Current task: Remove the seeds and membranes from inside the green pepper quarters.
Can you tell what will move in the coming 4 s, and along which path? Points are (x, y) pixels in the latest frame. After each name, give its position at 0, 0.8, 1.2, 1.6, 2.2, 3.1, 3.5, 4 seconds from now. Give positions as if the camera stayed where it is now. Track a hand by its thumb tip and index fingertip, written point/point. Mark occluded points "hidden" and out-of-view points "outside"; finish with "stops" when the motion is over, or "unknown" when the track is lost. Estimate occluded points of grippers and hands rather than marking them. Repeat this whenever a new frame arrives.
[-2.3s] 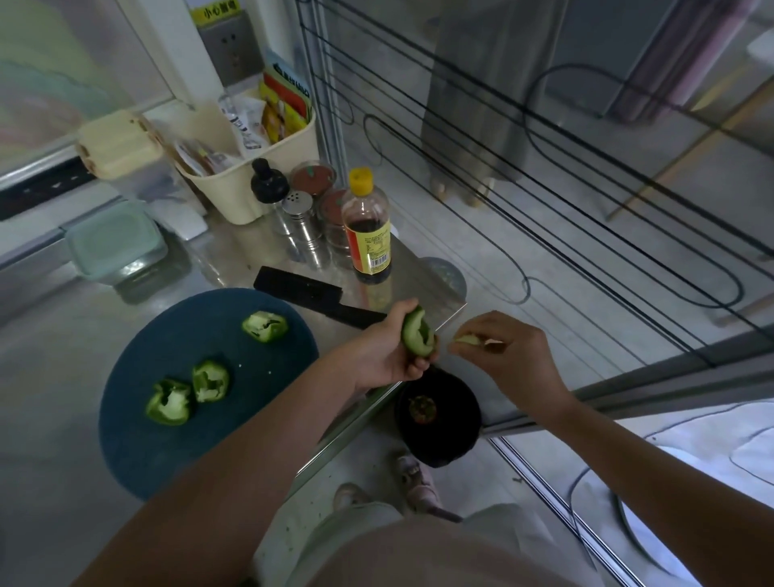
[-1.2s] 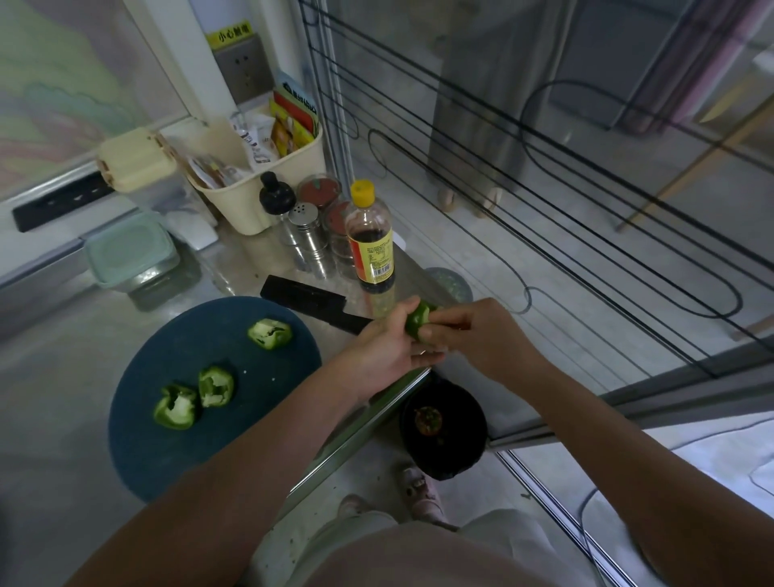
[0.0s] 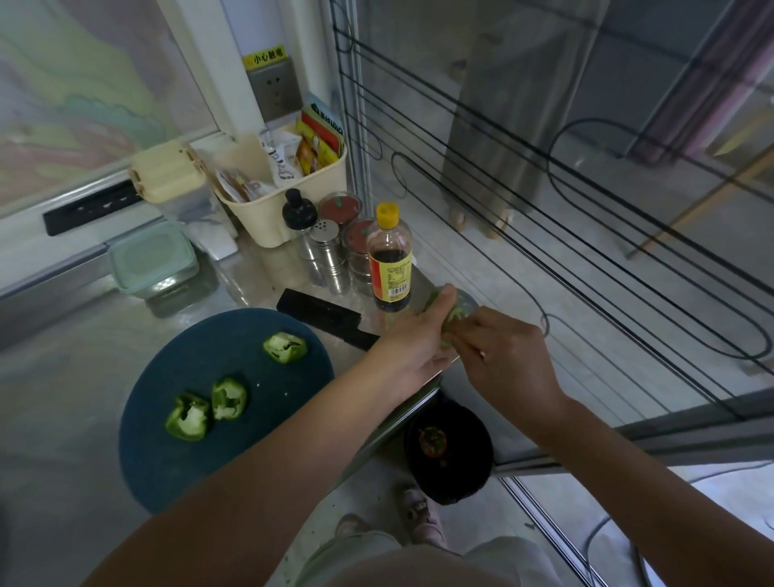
green pepper quarter: (455, 317) (447, 338) (449, 341) (450, 345) (468, 347) (449, 313) (451, 322) (468, 343)
left hand: (453, 291)/(464, 316) (443, 315)/(457, 334) (444, 315)/(457, 335) (446, 317)/(459, 340) (476, 312)/(481, 348) (439, 286)/(468, 306) (452, 313)/(469, 307) (463, 361)/(477, 328)
right hand: (454, 332)/(452, 339) (483, 393)/(477, 390) (496, 393)/(485, 391) (491, 383)/(489, 384) (467, 370)/(463, 360) (497, 389)/(504, 392) (499, 384)/(490, 388) (496, 348)/(490, 340)

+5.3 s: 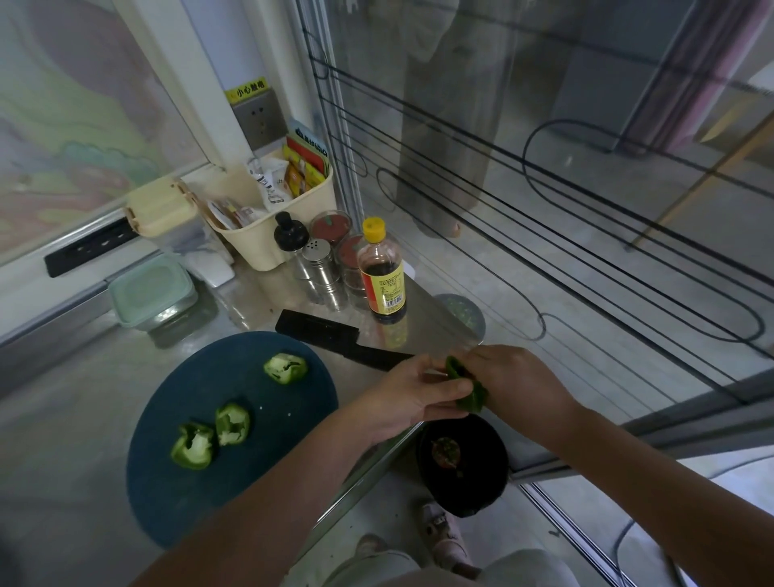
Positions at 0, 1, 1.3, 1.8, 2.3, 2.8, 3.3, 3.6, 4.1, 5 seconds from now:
green pepper quarter: (466, 384) (453, 394) (442, 382) (453, 370) (458, 389) (457, 393) (459, 355) (458, 360) (450, 365) (214, 360)
left hand: (466, 387)/(467, 372) (454, 394)/(456, 385) (437, 381)/(450, 374) (446, 373)/(467, 361) (444, 353)/(483, 389) (451, 362)/(469, 389) (449, 354)/(464, 346) (448, 354)/(464, 350) (440, 359)/(457, 358) (196, 356)/(207, 356)
right hand: (469, 391)/(462, 379) (459, 392)/(459, 392) (492, 373)/(490, 391) (494, 379)/(494, 386) (453, 368)/(453, 355) (491, 388)/(484, 393) (505, 399)/(499, 394) (511, 389)/(504, 392) (513, 389)/(499, 383) (287, 382)/(298, 343)

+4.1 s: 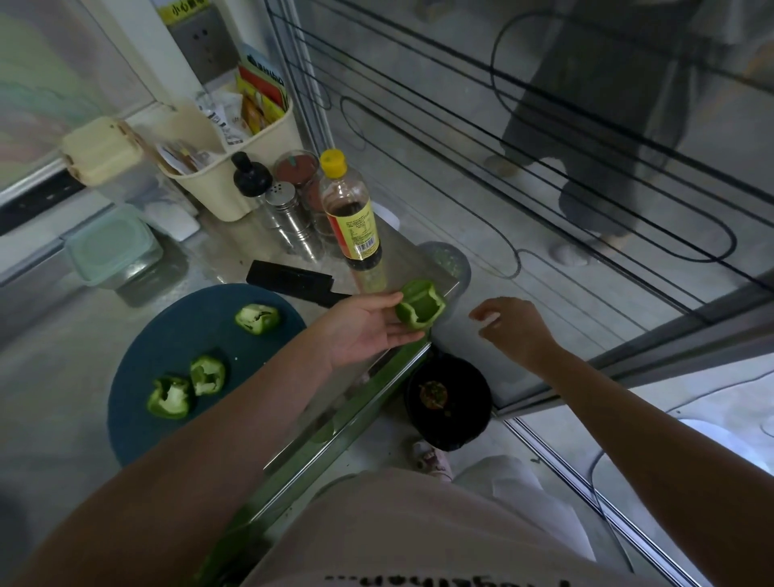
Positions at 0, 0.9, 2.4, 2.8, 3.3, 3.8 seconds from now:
green pepper quarter: (420, 305) (183, 313) stops
green pepper quarter: (258, 318) (247, 319) (323, 291) (399, 333) (422, 342) (448, 380)
left hand: (408, 298)/(427, 297) (161, 310)/(175, 310) (303, 295)/(327, 278) (377, 329)/(390, 310) (413, 343)/(425, 330) (434, 367)/(450, 365)
right hand: (487, 328)/(474, 322) (257, 331)/(267, 293) (307, 308)/(315, 270) (390, 330)/(390, 309) (415, 334)/(402, 330) (441, 358)/(426, 347)

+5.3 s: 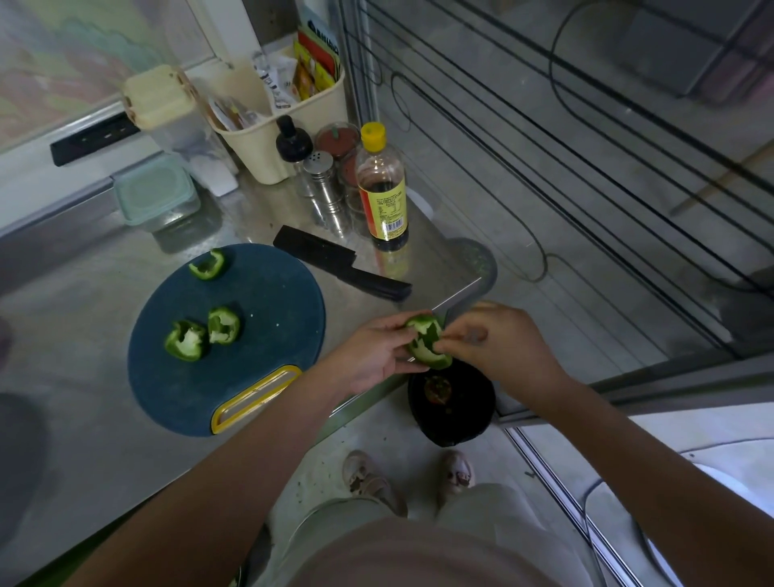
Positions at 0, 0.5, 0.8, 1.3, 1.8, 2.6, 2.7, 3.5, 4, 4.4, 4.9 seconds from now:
green pepper quarter: (428, 341) (443, 321) (444, 307) (467, 306) (467, 295) (466, 308) (467, 310) (448, 327) (443, 310) (438, 312) (438, 307)
left hand: (419, 333)/(438, 318) (428, 319)/(447, 297) (435, 308)/(453, 299) (465, 311)/(478, 313) (464, 288)/(474, 303) (454, 302)/(476, 304) (452, 303)/(473, 307) (442, 309)/(470, 321) (434, 321)/(451, 301) (432, 334)/(442, 300) (433, 330)/(440, 293)
right hand: (432, 343)/(441, 340) (429, 335)/(430, 325) (437, 319)/(434, 301) (470, 330)/(472, 326) (470, 307)/(466, 299) (500, 327)/(497, 323) (496, 315)/(496, 306) (480, 297)/(480, 293) (492, 325)/(478, 318) (488, 334)/(475, 324) (486, 341)/(494, 352)

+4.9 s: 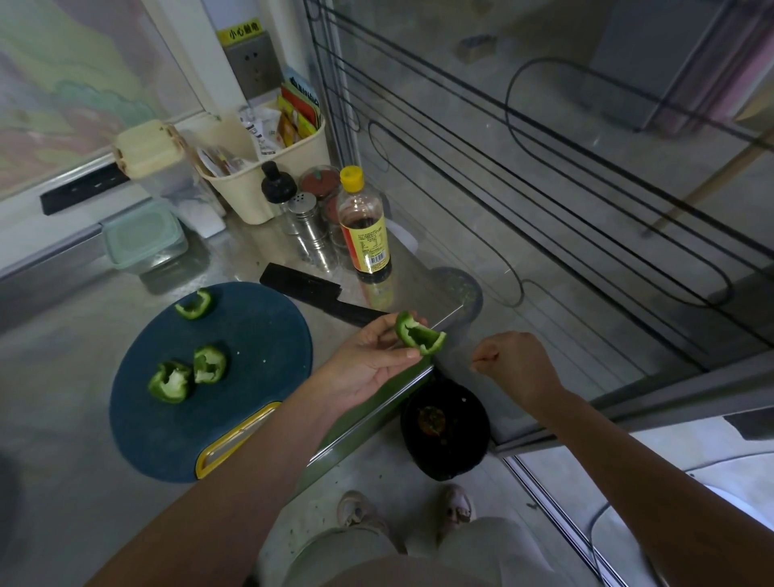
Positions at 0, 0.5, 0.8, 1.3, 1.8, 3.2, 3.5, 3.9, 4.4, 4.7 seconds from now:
green pepper quarter: (420, 335) (419, 330) (414, 316) (412, 325) (416, 338) (159, 329) stops
left hand: (416, 358)/(421, 322) (424, 358)/(429, 318) (425, 341)/(423, 312) (408, 337)/(419, 314) (407, 353)/(425, 322) (147, 338)/(146, 334) (143, 334)/(138, 328) (205, 370)/(206, 320) (209, 390)/(209, 327) (221, 380)/(208, 335)
right hand: (471, 367)/(479, 378) (434, 349)/(428, 337) (430, 330)/(428, 331) (464, 348)/(463, 345) (479, 370)/(482, 374) (244, 354)/(229, 338) (258, 350)/(225, 339) (264, 348)/(230, 346) (289, 369)/(253, 350) (288, 380)/(253, 346)

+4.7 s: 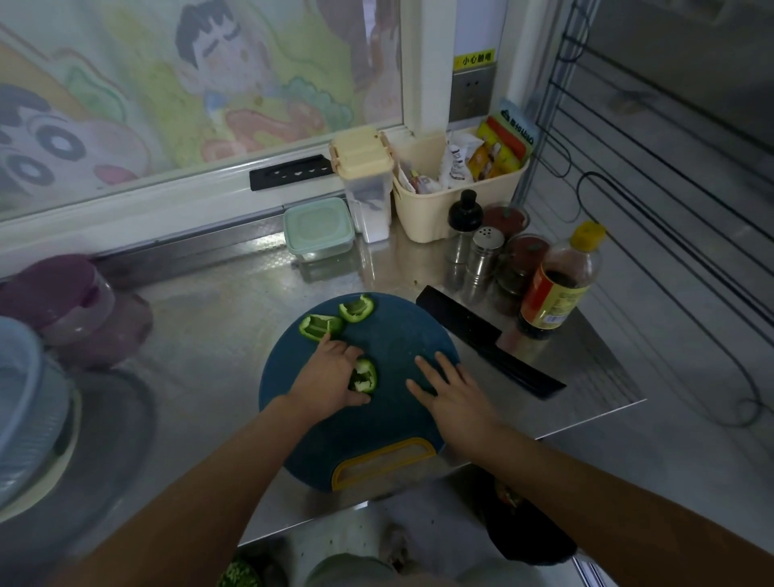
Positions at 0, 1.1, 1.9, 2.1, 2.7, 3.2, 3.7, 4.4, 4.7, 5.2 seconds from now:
green pepper quarter: (364, 375) (378, 381) (376, 382) (406, 383) (608, 434) (628, 440) (659, 433) (626, 415) (646, 431) (650, 430)
left hand: (374, 397)/(367, 345) (398, 396)/(369, 365) (400, 395)/(371, 368) (432, 402)/(399, 366) (632, 476)/(615, 415) (642, 483)/(640, 415) (673, 482)/(677, 418) (638, 457)/(647, 393) (652, 469)/(655, 403) (652, 462)/(651, 411)
right hand: (434, 418)/(407, 370) (408, 388)/(416, 377) (426, 390)/(424, 390) (477, 405)/(478, 411) (654, 498)/(681, 512) (690, 478)/(685, 458) (696, 481)/(669, 449) (692, 466)/(673, 450) (670, 456)/(669, 440) (661, 458)/(651, 434)

